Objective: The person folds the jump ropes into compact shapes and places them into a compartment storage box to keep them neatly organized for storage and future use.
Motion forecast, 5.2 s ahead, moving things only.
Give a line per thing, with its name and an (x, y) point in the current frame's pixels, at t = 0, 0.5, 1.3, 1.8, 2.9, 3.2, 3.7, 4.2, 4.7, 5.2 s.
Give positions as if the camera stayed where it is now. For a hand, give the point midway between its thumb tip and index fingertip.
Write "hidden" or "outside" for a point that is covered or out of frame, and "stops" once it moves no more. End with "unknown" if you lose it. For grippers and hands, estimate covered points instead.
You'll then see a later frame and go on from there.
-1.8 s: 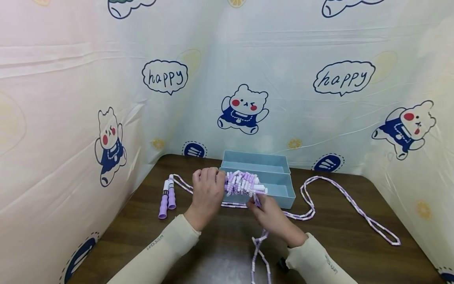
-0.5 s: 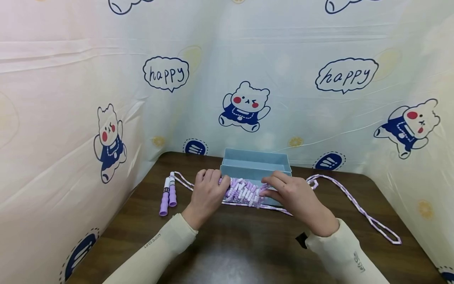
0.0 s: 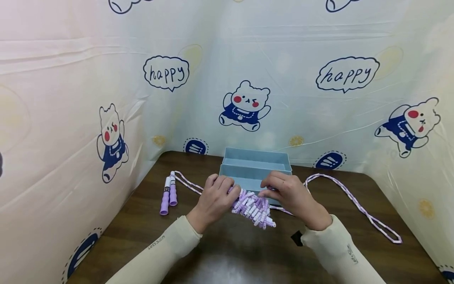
purple and white beaded jump rope: (251, 206) (253, 208) (255, 198) (252, 182) (244, 174) (244, 173) (242, 171) (242, 173) (241, 178) (243, 184)
left hand: (231, 190) (233, 191) (232, 184) (228, 176) (218, 168) (219, 167) (216, 166) (216, 170) (216, 175) (219, 180)
right hand: (255, 194) (253, 192) (247, 186) unknown

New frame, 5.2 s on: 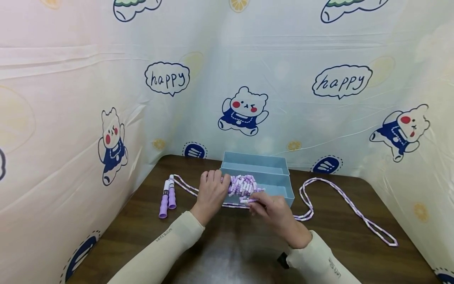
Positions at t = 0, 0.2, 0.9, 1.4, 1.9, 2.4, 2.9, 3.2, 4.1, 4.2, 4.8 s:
purple and white beaded jump rope: (242, 186) (243, 188) (249, 199) (251, 204) (253, 206) (252, 196) (250, 191) (252, 190) (257, 182) (258, 181) (264, 180)
left hand: (218, 183) (220, 184) (227, 190) (229, 192) (232, 192) (233, 190) (230, 189) (230, 188) (241, 194) (242, 195) (233, 192)
right hand: (243, 204) (246, 199) (251, 183) (251, 180) (251, 185) (254, 183) (242, 192) (245, 190) (257, 181) (258, 180) (263, 178)

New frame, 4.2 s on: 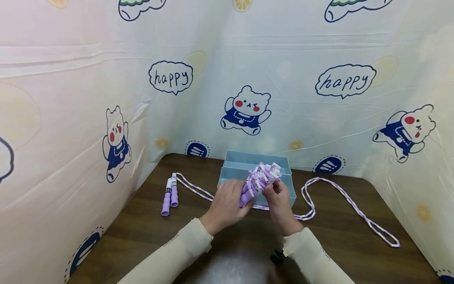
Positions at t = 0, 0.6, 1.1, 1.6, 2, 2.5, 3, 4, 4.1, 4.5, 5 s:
purple and white beaded jump rope: (260, 180) (266, 179) (269, 177) (270, 174) (269, 171) (263, 165) (259, 162) (255, 159) (255, 159) (253, 158) (253, 163)
left hand: (244, 194) (235, 190) (222, 179) (214, 179) stops
right hand: (260, 179) (265, 177) (265, 174) (265, 171) (263, 167) (256, 163) (251, 162) (249, 159) (249, 159) (248, 158) (248, 164)

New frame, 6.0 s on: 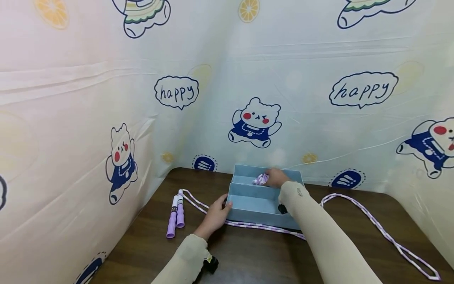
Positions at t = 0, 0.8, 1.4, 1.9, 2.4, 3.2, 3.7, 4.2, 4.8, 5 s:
left hand: (223, 198) (223, 197) (223, 198) (223, 198) (214, 200) (187, 201) (174, 205) (170, 211) (169, 217) (168, 216)
right hand: (257, 180) (262, 177) (274, 177) (276, 181) (280, 187) (288, 207) (291, 219) (291, 226) (287, 233) (285, 233)

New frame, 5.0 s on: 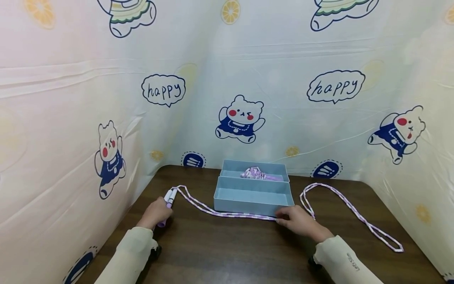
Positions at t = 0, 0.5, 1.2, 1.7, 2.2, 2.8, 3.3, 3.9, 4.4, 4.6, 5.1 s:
purple and white beaded jump rope: (270, 218) (269, 218) (269, 219) (269, 220) (263, 218) (257, 217) (260, 219) (264, 209) (282, 202) (283, 202) (277, 206)
left hand: (159, 210) (163, 207) (179, 194) (196, 199) (218, 209) (227, 210) (222, 204) (210, 197) (196, 190) (195, 191) (202, 196)
right hand: (269, 220) (268, 218) (262, 210) (249, 197) (236, 190) (239, 193) (242, 197) (249, 212) (288, 212) (296, 209) (282, 204)

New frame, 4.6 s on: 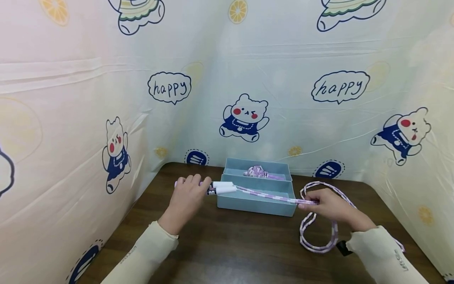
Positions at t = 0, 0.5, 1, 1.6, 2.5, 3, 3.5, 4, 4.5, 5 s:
purple and white beaded jump rope: (286, 200) (280, 205) (263, 202) (263, 218) (262, 216) (260, 219) (255, 209) (254, 209) (253, 210) (267, 203)
left hand: (199, 187) (207, 192) (217, 202) (231, 205) (235, 198) (234, 204) (230, 196) (225, 189) (217, 194) (207, 186)
right hand: (299, 207) (286, 202) (263, 189) (243, 182) (236, 199) (229, 203) (226, 214) (228, 216) (249, 212) (266, 204)

